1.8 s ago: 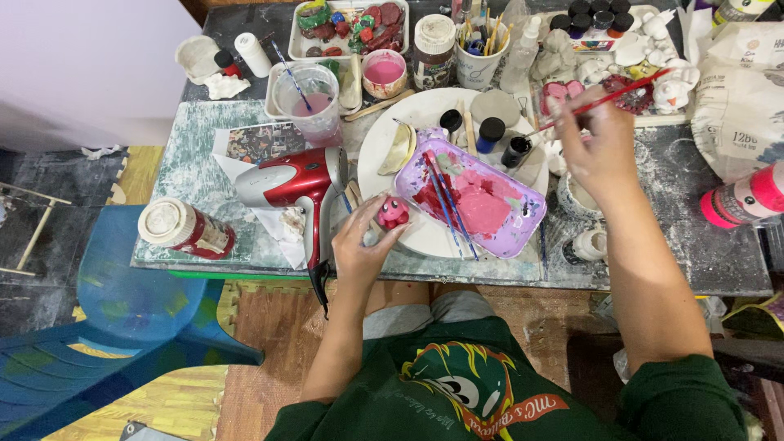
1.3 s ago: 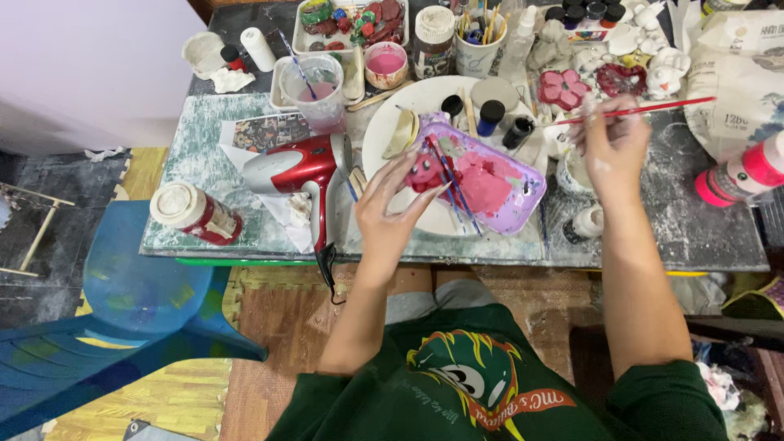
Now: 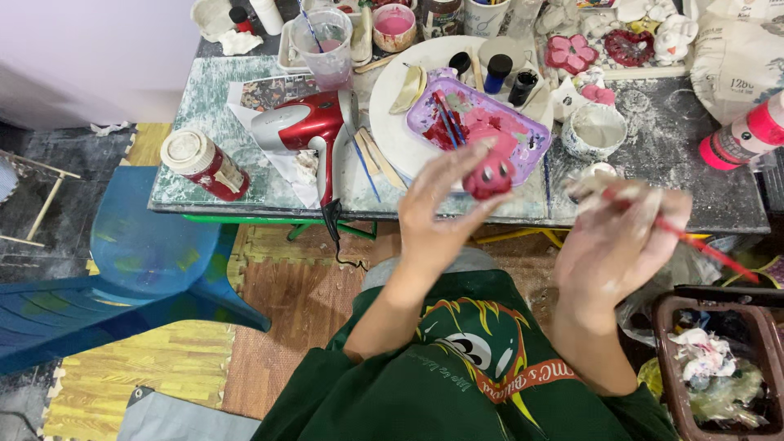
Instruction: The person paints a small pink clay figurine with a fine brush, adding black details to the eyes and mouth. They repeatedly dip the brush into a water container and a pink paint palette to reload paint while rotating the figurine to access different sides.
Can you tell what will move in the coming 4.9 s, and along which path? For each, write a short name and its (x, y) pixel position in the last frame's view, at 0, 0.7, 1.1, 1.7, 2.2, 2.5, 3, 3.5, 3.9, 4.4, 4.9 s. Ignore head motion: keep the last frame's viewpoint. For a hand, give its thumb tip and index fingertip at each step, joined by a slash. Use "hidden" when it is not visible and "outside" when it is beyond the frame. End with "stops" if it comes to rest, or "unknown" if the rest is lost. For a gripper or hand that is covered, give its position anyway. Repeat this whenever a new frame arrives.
small pink clay figurine: (489, 176) (485, 14) outside outside outside outside outside outside outside stops
red-handled fine paintbrush: (664, 225) (663, 16) outside outside outside outside outside (619, 13) (609, 3) (590, 5) (586, 4)
left hand: (503, 198)/(481, 150) (499, 44)/outside (503, 22)/outside (501, 4)/outside outside outside outside outside outside stops
right hand: (658, 204)/(647, 206) outside outside outside outside outside outside outside outside outside outside

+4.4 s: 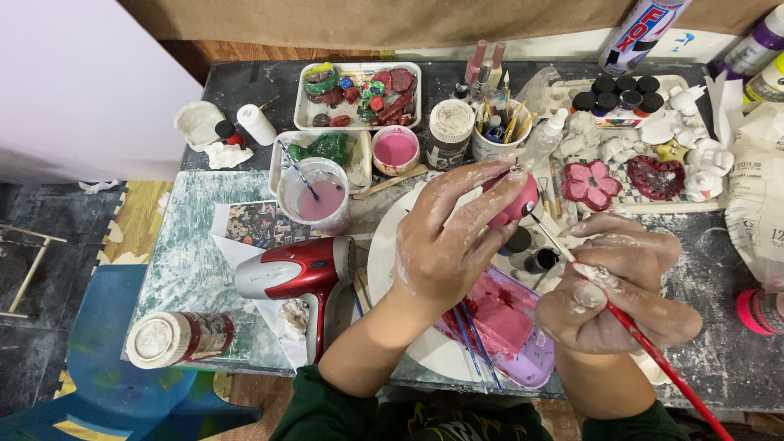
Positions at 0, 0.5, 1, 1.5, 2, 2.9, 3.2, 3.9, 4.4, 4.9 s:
right hand: (585, 265)/(625, 277) (571, 265)/(611, 276) (572, 263)/(611, 275) (577, 260)/(611, 278) (572, 264)/(611, 276) (575, 263)/(611, 273) (577, 262)/(605, 273) (584, 259)/(618, 269) (592, 264)/(625, 271) (584, 260)/(615, 270)

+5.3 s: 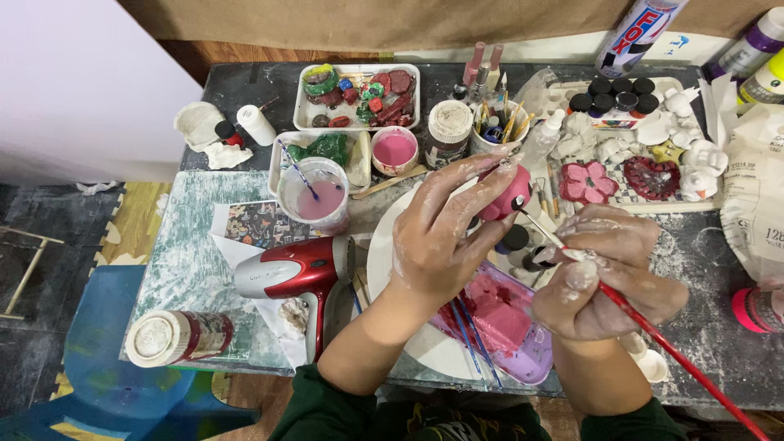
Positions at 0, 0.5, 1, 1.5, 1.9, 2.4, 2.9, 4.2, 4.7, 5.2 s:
red-handled fine paintbrush: (633, 314) (623, 316) (616, 314) (616, 314) (615, 312) (613, 313) (622, 315) stops

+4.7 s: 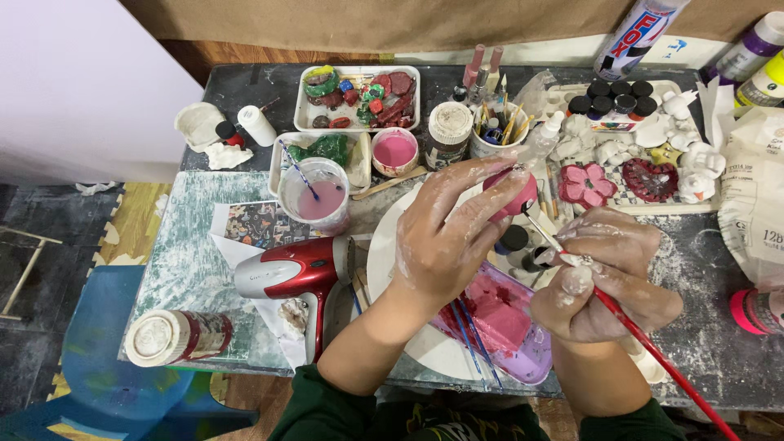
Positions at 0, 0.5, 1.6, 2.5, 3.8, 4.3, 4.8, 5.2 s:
red-handled fine paintbrush: (621, 315) (623, 314) (622, 315) (631, 320) (641, 319) (619, 314) (621, 316) (625, 317)
right hand: (573, 261)/(609, 270) (580, 260)/(614, 266) (577, 258)/(610, 267) (590, 272)/(623, 279) (602, 272)/(634, 279) (574, 265)/(608, 269) (578, 262)/(614, 271) (584, 270)/(618, 277)

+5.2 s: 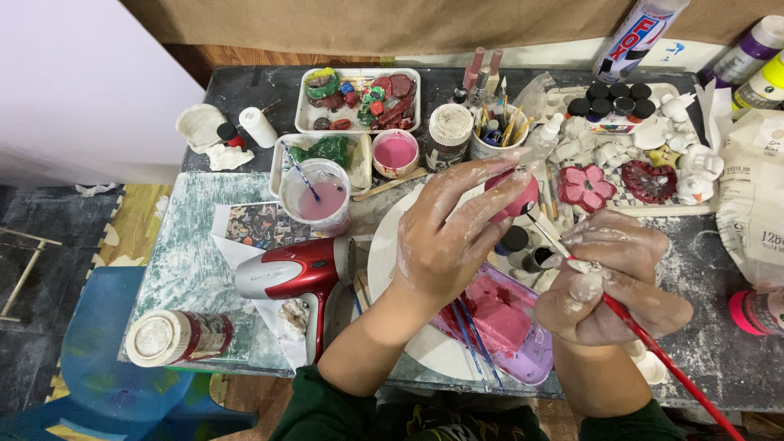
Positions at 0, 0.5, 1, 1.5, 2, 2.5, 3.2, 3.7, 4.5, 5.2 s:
red-handled fine paintbrush: (626, 317) (679, 322) (678, 337) (668, 317) (653, 317) (653, 321) (652, 324) stops
left hand: (504, 221)/(518, 178) (519, 220)/(512, 175) (524, 236)/(525, 193) (527, 228)/(519, 183) (519, 230)/(518, 186) (521, 228)/(517, 184) (522, 228)/(519, 184) stops
right hand: (584, 270)/(619, 277) (652, 286)/(679, 285) (651, 300)/(677, 295) (620, 274)/(661, 278) (599, 271)/(643, 268) (596, 268)/(639, 273) (597, 268)/(637, 277) (605, 277)/(645, 277) (602, 271)/(640, 272) (605, 283)/(646, 277)

